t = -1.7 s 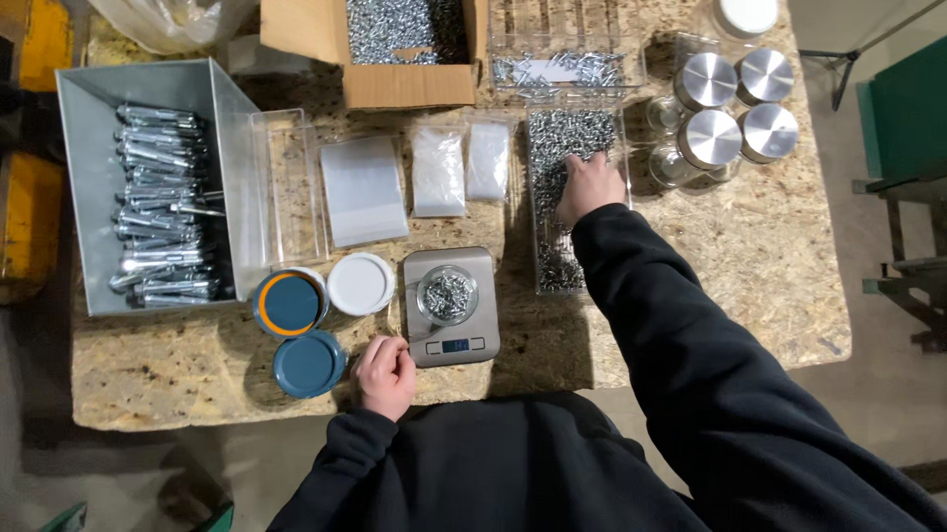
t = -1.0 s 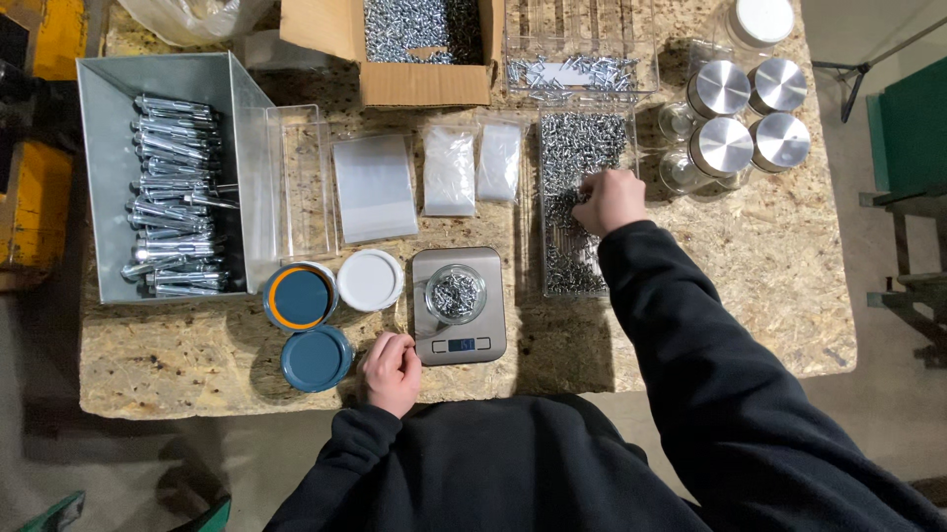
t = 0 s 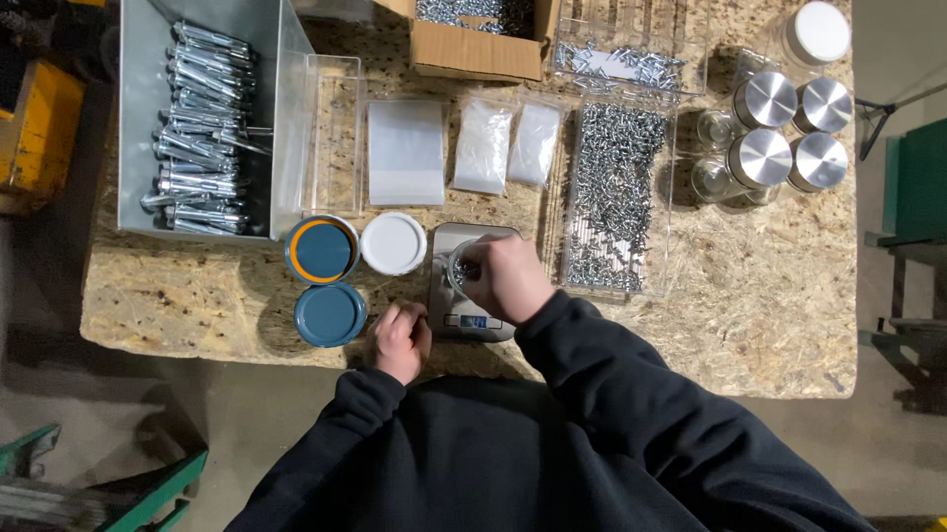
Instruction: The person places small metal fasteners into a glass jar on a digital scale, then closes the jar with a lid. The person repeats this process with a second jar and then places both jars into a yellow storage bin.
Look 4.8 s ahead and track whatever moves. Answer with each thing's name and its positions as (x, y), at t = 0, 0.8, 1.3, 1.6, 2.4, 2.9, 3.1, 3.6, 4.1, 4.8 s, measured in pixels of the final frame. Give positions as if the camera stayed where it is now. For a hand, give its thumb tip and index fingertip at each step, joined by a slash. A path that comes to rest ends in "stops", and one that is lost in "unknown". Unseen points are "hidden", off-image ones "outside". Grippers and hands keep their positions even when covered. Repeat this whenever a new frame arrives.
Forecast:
pinch of small silver screws: hidden hidden hidden hidden (603, 216) (618, 210) (619, 209) (545, 230) (465, 270) (470, 276)
right hand: (467, 278)/(464, 270) (467, 283)/(459, 271) (581, 218)/(605, 153) (575, 230)/(576, 182) (594, 221)/(598, 211) (608, 217)/(614, 207) (608, 214)/(614, 204) (537, 237)/(534, 217) (468, 280)/(464, 278) (482, 275)/(460, 274)

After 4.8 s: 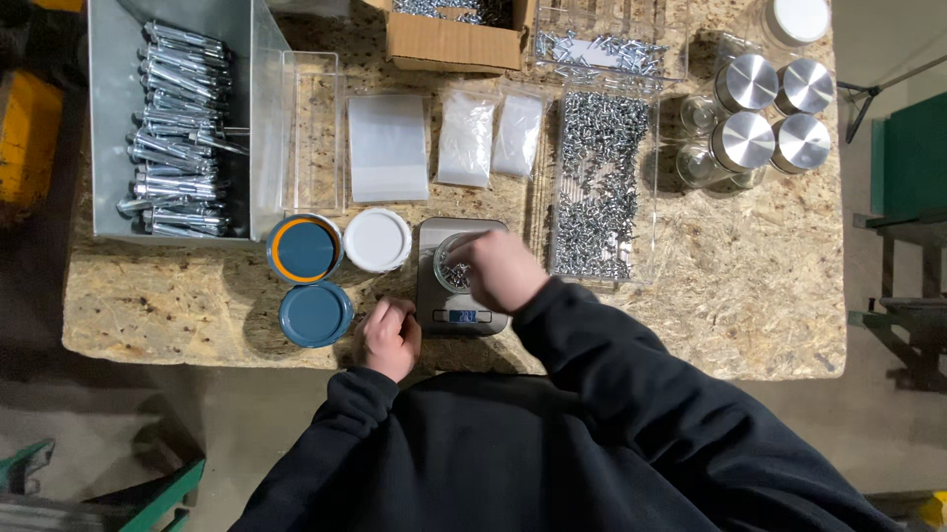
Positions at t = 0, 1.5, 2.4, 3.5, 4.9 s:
pinch of small silver screws: hidden (572, 243) (598, 217) (517, 230) hidden
right hand: (470, 270)/(449, 270) (568, 254)/(568, 243) (587, 227)/(591, 212) (504, 244)/(496, 223) (566, 266)/(568, 232)

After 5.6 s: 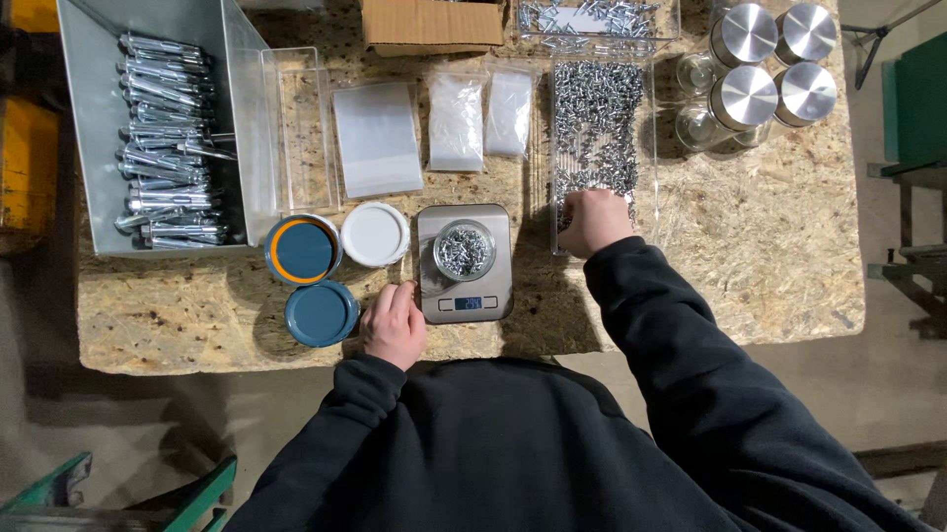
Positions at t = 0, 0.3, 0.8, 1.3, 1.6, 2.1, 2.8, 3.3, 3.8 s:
pinch of small silver screws: (567, 216) (569, 215) (569, 220) (595, 190) (520, 212) (456, 255) hidden hidden hidden
right hand: (565, 234)/(570, 220) (564, 232)/(572, 221) (569, 233)/(570, 222) (581, 201)/(585, 191) (509, 234)/(503, 217) (459, 260)/(452, 258) (554, 252)/(568, 195) (560, 245)/(557, 224) (576, 235)/(571, 227)

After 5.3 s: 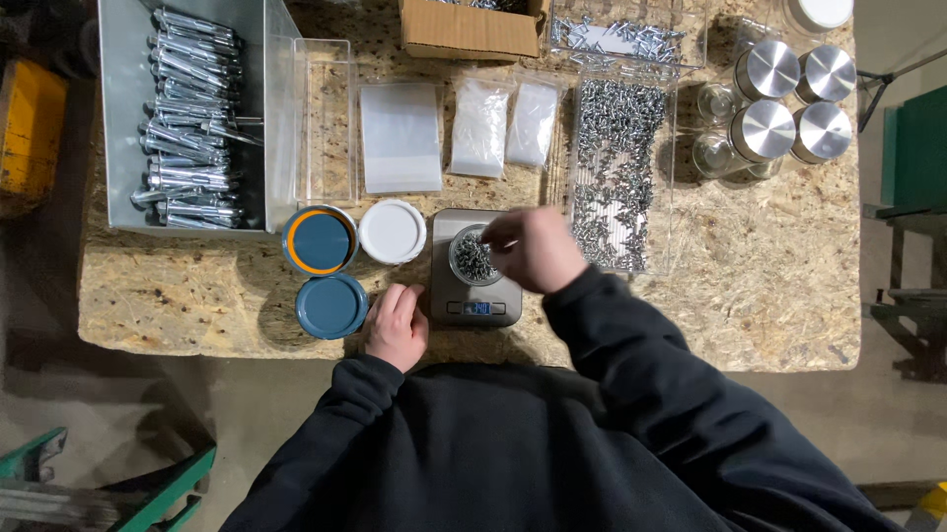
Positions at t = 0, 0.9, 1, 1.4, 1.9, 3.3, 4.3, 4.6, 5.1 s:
pinch of small silver screws: hidden hidden hidden hidden hidden (586, 130) (626, 168) (618, 167) (486, 246)
right hand: (492, 256)/(480, 244) (575, 245)/(573, 219) (584, 244)/(572, 220) (574, 251)/(574, 235) (576, 248)/(579, 240) (588, 146)/(586, 130) (614, 178)/(623, 166) (603, 177)/(612, 162) (478, 256)/(474, 244)

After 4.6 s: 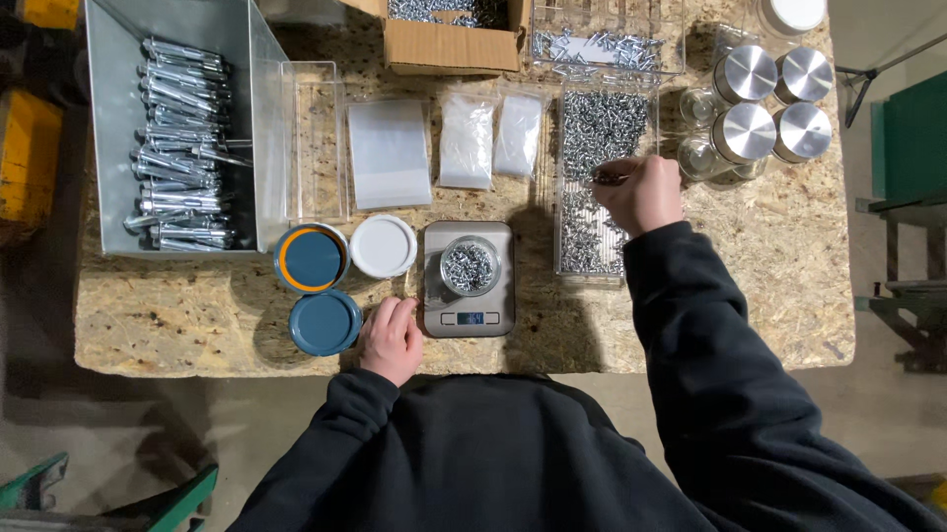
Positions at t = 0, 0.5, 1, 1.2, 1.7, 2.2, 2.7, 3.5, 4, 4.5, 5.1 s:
pinch of small silver screws: (607, 176) (478, 260) (466, 276) hidden hidden hidden hidden hidden hidden hidden hidden
pinch of small silver screws: hidden hidden hidden hidden hidden (568, 168) (596, 173) (516, 219) (458, 273) hidden hidden
single small silver screw: hidden hidden hidden hidden hidden hidden hidden hidden hidden (531, 205) (482, 250)
right hand: (592, 186)/(600, 171) (471, 270)/(467, 258) (465, 277)/(455, 272) (514, 232)/(503, 210) (563, 183)/(573, 128) (571, 176)/(570, 167) (593, 182)/(593, 172) (513, 230)/(504, 213) (465, 275)/(460, 281) (547, 215)/(546, 216) (487, 259)/(481, 248)

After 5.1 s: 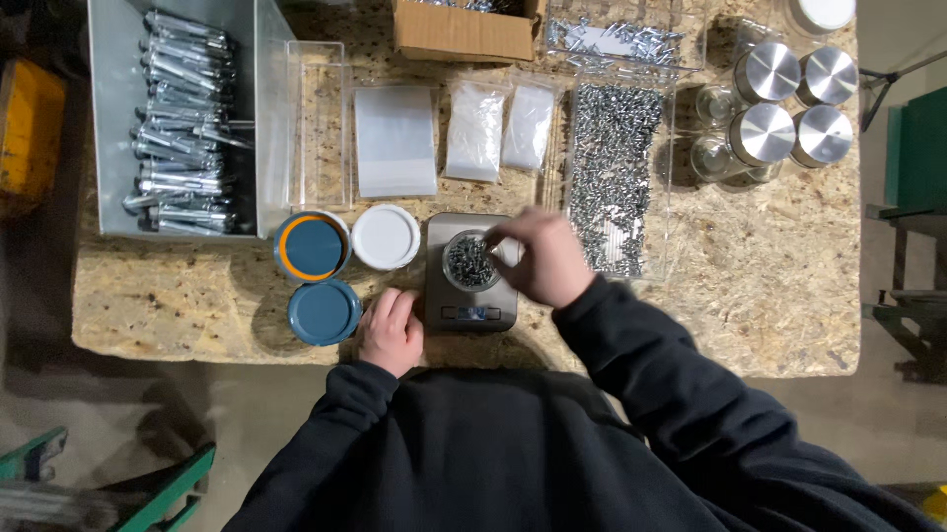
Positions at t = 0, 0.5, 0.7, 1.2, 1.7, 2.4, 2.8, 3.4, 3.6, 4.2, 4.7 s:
pinch of small silver screws: hidden hidden hidden (602, 139) (604, 165) (612, 189) (589, 191) (464, 265) (469, 269) hidden hidden
right hand: (492, 256)/(487, 244) (592, 173)/(612, 124) (595, 164)/(621, 97) (610, 165)/(604, 147) (603, 176)/(602, 169) (601, 196)/(607, 188) (578, 197)/(579, 183) (469, 270)/(462, 266) (473, 273)/(459, 271) (577, 218)/(580, 176) (582, 217)/(579, 207)

